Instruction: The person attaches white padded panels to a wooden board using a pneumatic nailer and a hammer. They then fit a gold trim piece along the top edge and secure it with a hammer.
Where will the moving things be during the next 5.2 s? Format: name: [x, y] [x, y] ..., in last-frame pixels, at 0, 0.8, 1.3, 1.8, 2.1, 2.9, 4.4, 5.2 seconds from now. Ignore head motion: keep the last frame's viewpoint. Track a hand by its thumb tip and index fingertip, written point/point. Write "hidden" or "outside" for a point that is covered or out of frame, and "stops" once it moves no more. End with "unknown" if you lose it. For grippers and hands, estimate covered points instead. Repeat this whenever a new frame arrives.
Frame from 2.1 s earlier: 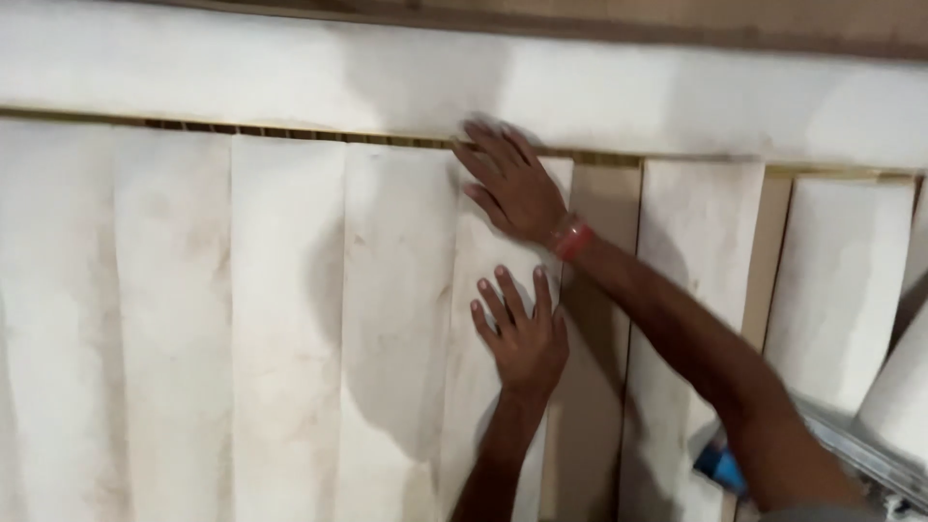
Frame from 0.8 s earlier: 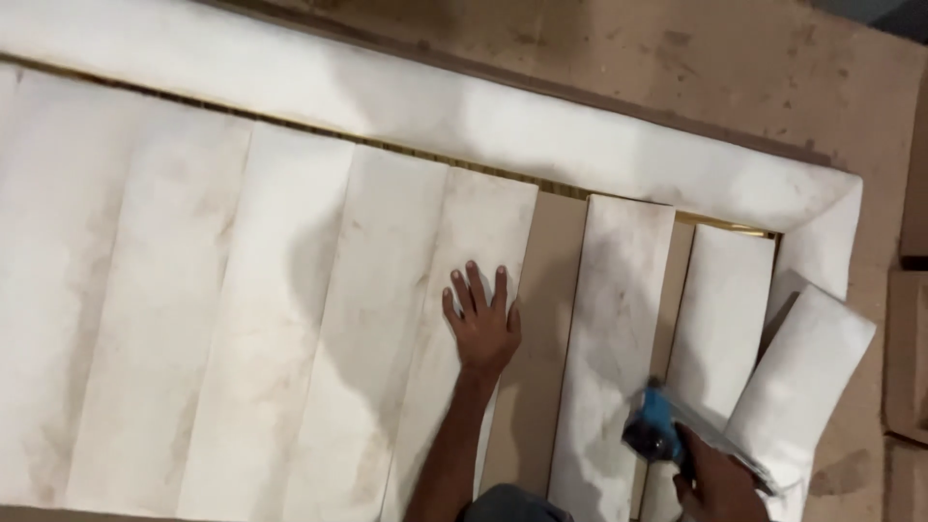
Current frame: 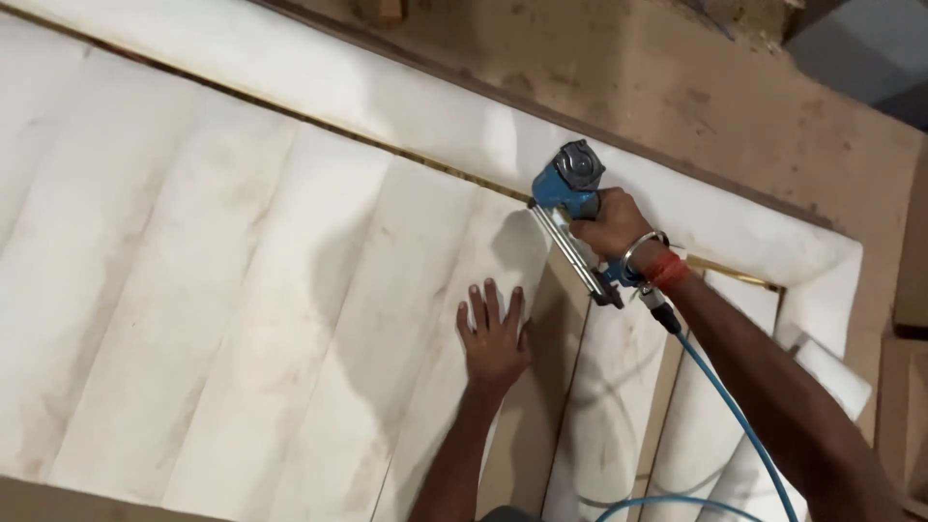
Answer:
blue pneumatic nailer: [580, 219] [663, 512] outside outside [574, 513] outside [755, 505] [736, 506]
white padded panel with brown stains: [609, 403] [609, 403] [609, 403] [609, 403] [609, 403] [609, 403] [622, 397] [678, 413]
left hand: [526, 318]/[515, 282] [474, 473]/[436, 446] outside/[400, 511] outside/[403, 514] outside/[401, 510] outside/[404, 508] outside/[533, 495] outside
right hand: [570, 217]/[573, 212] [652, 503]/[662, 487] outside/[554, 494] [531, 521]/[556, 507] [550, 514]/[574, 506] outside outside/[749, 499] outside/[616, 515]

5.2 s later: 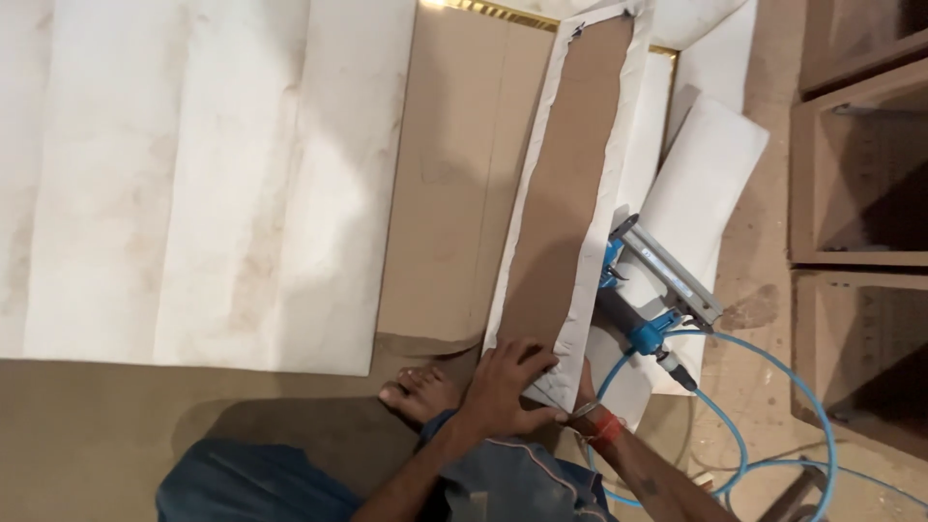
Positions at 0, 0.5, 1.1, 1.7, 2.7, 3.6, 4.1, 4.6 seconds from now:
blue pneumatic nailer: [647, 290] [647, 290] [647, 290] [647, 290] [775, 393] [744, 387] stops
white padded panel with brown stains: [568, 203] [511, 183] [441, 195] [434, 189] [447, 180] [446, 191] [443, 175] [439, 181]
left hand: [563, 420]/[552, 358] [495, 361]/[472, 325] [388, 345]/[383, 333] [384, 358]/[377, 368] [465, 291]/[453, 248] [433, 52]/outside [453, 52]/outside [448, 60]/[431, 8]
right hand: [570, 349]/[541, 341] [514, 326]/[526, 307] [435, 302]/[464, 251] [457, 319]/[478, 275] [730, 398]/[757, 394] [447, 341]/[483, 285] [437, 320]/[483, 281] [412, 361]/[470, 298]

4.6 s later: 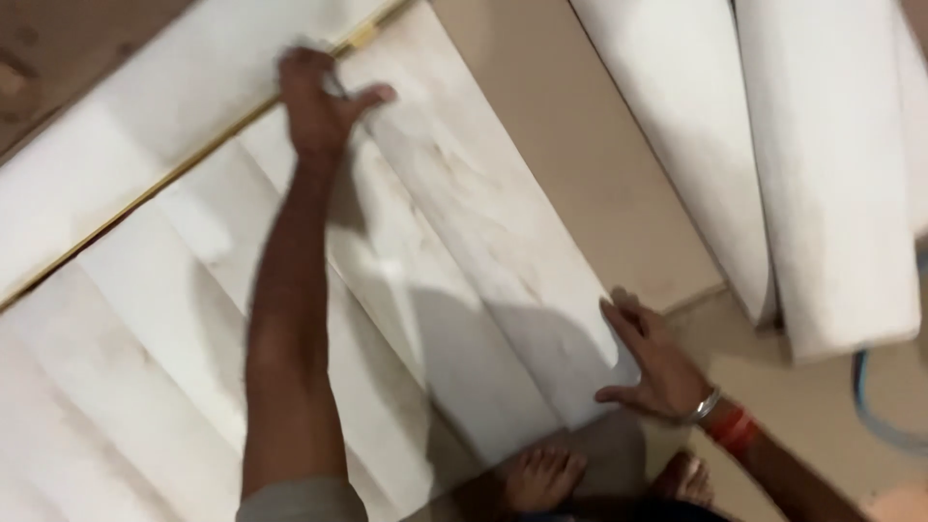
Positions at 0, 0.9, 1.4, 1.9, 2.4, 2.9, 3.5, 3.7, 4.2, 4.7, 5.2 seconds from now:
white padded panel with brown stains: [486, 225] [479, 216] [493, 219] [515, 229] stops
clean white padded panel: [829, 152] [829, 152] [829, 152] [836, 142] [638, 185] [594, 167] [590, 141] [578, 136] [576, 138] [583, 159] [579, 158]
left hand: [390, 100]/[331, 70] [371, 91]/[317, 67] [364, 99]/[313, 64] [376, 153]/[288, 103] [385, 176]/[317, 135] [443, 88]/[398, 39] outside outside outside outside outside
right hand: [598, 396]/[604, 298] [613, 398]/[600, 313] [625, 381]/[633, 302] [828, 300]/[820, 293] [702, 333]/[706, 300] [709, 310]/[694, 318] [677, 341]/[666, 350] [672, 353]/[654, 358] [674, 357]/[651, 354] [674, 360]/[656, 358] [657, 375]/[661, 366]

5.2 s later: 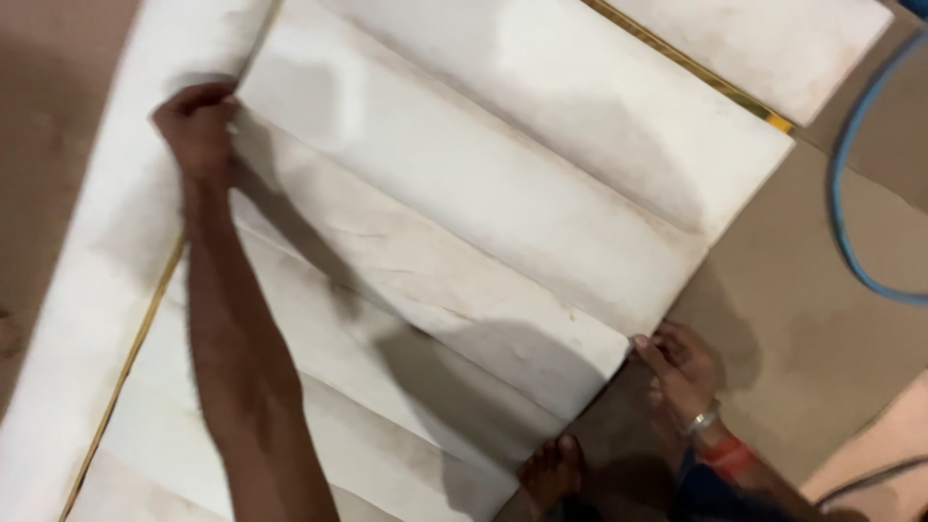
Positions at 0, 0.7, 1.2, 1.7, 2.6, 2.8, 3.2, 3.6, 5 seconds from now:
clean white padded panel: [461, 174] [467, 171] [469, 176] [468, 169] [445, 165] stops
right hand: [642, 343]/[646, 329] [638, 342]/[646, 329] [641, 342]/[646, 333] [641, 339]/[644, 333] [640, 335]/[646, 333] [644, 329]/[660, 295] [645, 322]/[611, 252] [592, 259]/[595, 224] [895, 470]/[902, 473]

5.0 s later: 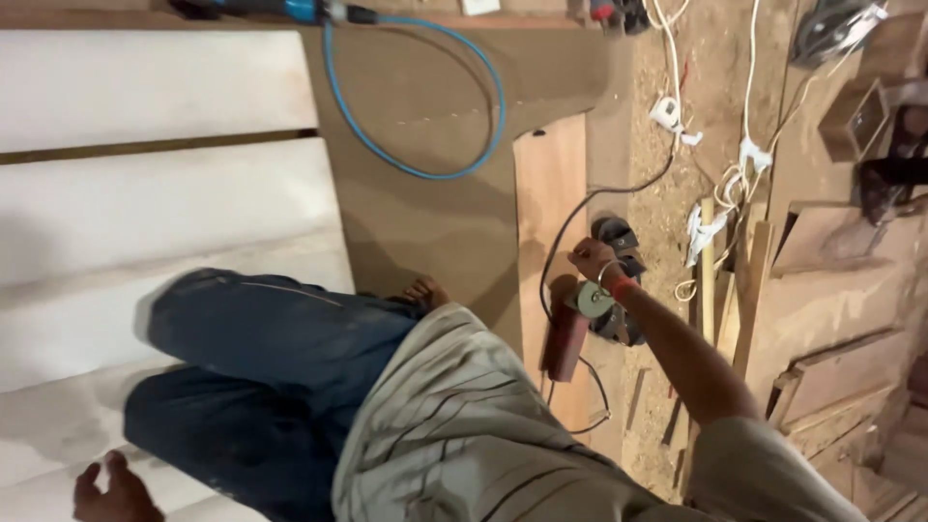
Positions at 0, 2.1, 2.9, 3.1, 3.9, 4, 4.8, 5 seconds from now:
white padded panel with brown stains: [149, 407] [149, 407] [149, 407] [149, 407] [145, 402] [220, 355] [224, 343] [241, 338]
hammer with wooden handle: hidden [439, 140] [12, 291] outside outside stops
left hand: [111, 451]/[90, 459] [251, 191]/[246, 182] [5, 392]/outside outside [245, 388]/[273, 415] [346, 363]/[392, 358] [354, 356]/[399, 345] [364, 349]/[413, 357]
right hand: [559, 253]/[567, 249] [404, 143]/[418, 127] [24, 315]/[4, 296] outside/[3, 276] outside [3, 444]/outside [18, 453]/outside [24, 445]/outside

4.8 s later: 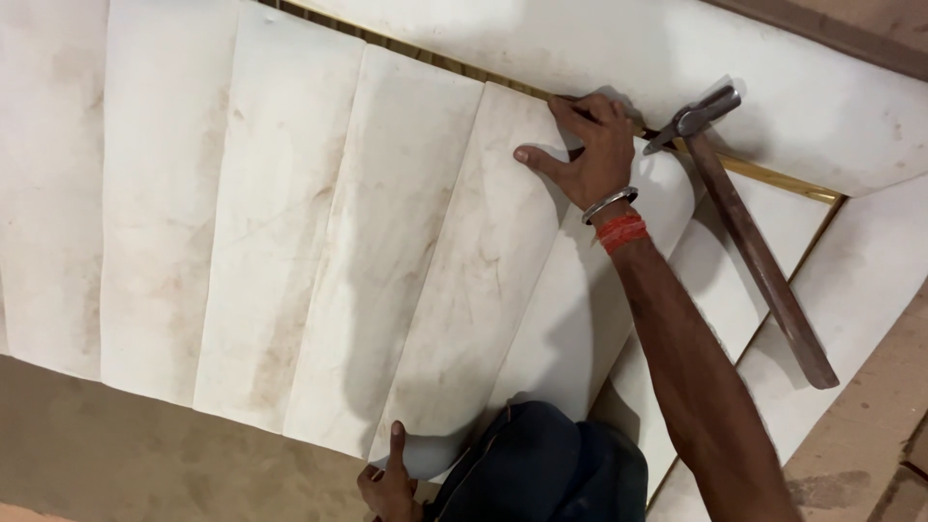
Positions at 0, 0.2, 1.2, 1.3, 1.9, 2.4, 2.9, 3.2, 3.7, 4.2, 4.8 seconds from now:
white padded panel with brown stains: [470, 276] [462, 283] [473, 301] [473, 301] [473, 301] [473, 301] [473, 301] [473, 301] [473, 301] [451, 303] [457, 282]
hammer with wooden handle: [745, 239] [745, 239] [713, 223] [722, 220] [751, 181] [752, 186] [757, 191] [738, 196] [750, 256] [749, 280] [749, 280]
left hand: [400, 425]/[384, 462] [400, 427]/[363, 469] [527, 116]/[521, 82] [528, 113]/[521, 79] [526, 111]/[519, 76] [524, 112]/[516, 82] [528, 118]/[519, 87] [527, 115]/[517, 83] [498, 87]/[493, 60] [388, 420]/[367, 429] [387, 426]/[360, 442]
right hand: [512, 157]/[554, 104] [515, 163]/[551, 111] [665, 132]/[653, 122] [669, 133]/[654, 123] [678, 95]/[664, 105] [657, 104]/[648, 102] [654, 109]/[647, 110] [650, 108]/[636, 99] [725, 214]/[754, 192] [519, 195]/[556, 140] [520, 166]/[565, 106]

